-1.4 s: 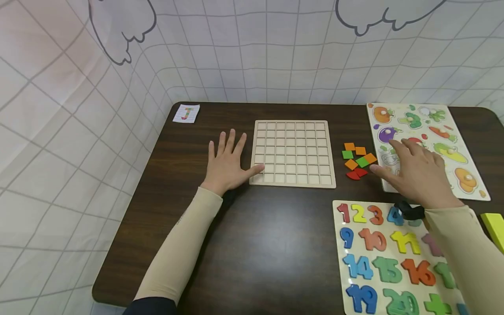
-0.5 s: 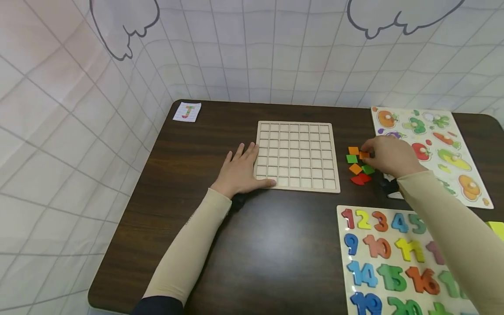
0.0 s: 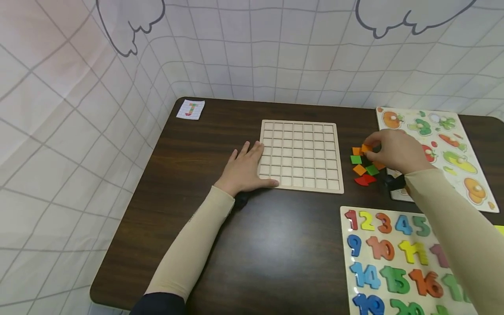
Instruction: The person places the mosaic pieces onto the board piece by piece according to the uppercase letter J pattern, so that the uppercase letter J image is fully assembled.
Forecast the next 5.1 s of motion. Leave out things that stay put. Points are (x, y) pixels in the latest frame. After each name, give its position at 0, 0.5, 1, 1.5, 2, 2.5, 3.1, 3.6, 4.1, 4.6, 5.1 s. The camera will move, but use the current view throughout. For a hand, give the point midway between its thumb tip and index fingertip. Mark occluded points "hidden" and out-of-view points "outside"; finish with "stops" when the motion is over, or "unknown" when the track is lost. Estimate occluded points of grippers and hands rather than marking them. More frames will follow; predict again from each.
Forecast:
orange square tile: (366, 149) (337, 139) (302, 135) (290, 135) stops
orange square tile: (357, 151) (357, 151) (357, 151) (357, 151) (357, 151) (357, 151) (357, 151) (357, 151) (362, 150) (355, 145) (324, 139)
right hand: (359, 151) (332, 142) (298, 138) (286, 136) (285, 135) (312, 135) (333, 140) (345, 147) (355, 151) (350, 147) (320, 140)

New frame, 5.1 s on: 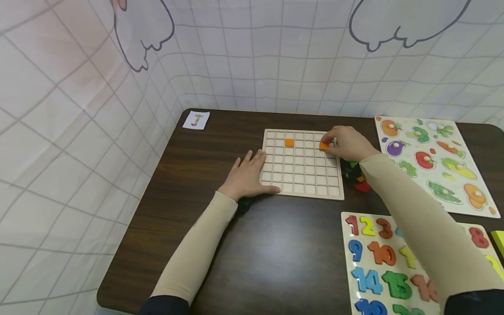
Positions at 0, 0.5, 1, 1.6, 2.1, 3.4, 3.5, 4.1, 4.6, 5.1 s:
orange square tile: (324, 146) (312, 143) stops
green square tile: (354, 164) (354, 164) (354, 164) (354, 164) (355, 165) (317, 145) (312, 145) (300, 144) stops
right hand: (320, 147) (308, 145) (305, 145) (324, 154) (343, 165) (313, 147) (309, 146) (296, 145) (296, 144) (322, 148)

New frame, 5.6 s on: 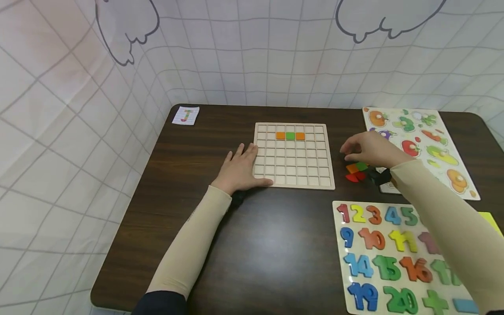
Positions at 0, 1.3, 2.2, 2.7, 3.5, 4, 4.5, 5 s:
orange square tile: (352, 168) (345, 162) (297, 146) (291, 145) stops
right hand: (339, 157) (337, 163) (293, 146) (287, 146) (306, 147) (329, 154) (349, 164) (353, 168)

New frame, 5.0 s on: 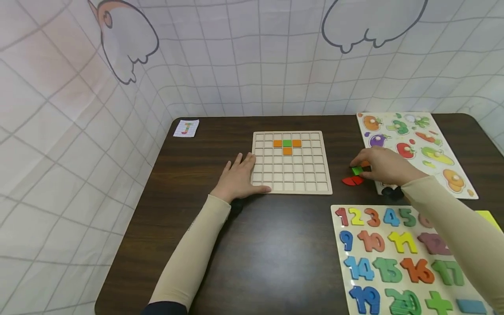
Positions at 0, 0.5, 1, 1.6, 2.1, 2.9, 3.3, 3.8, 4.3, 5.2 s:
green square tile: (357, 171) (339, 163) (303, 158) (287, 159) stops
orange square tile: (362, 163) (362, 163) (362, 163) (362, 163) (362, 163) (362, 163) (362, 161) (362, 160) (332, 158) (288, 166)
right hand: (349, 171) (332, 164) (298, 158) (283, 160) (289, 159) (344, 163) (352, 163) (353, 162) (324, 160) (282, 168)

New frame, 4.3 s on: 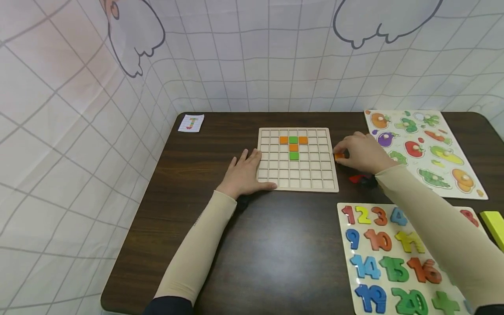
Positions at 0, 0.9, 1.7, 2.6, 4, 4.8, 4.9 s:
orange square tile: (339, 156) (294, 163) stops
red quarter-circle tile: (365, 179) (365, 179) (365, 179) (365, 179) (360, 173) (314, 170) (307, 172)
right hand: (331, 158) (288, 165) (308, 161) (353, 180) (352, 173) (309, 171) (302, 172)

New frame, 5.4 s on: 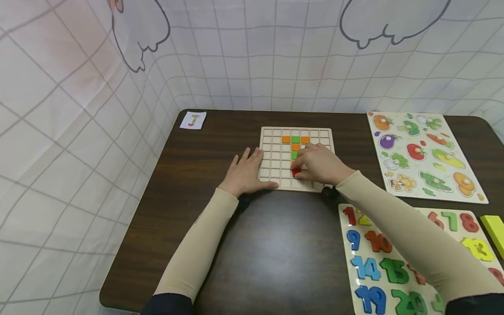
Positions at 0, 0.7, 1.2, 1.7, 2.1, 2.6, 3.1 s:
red quarter-circle tile: (354, 180) (354, 180) (354, 180) (353, 182) (352, 182) (336, 175) (300, 170)
right hand: (291, 174) (305, 168) (337, 175) (348, 182) (346, 183) (332, 176) (298, 171)

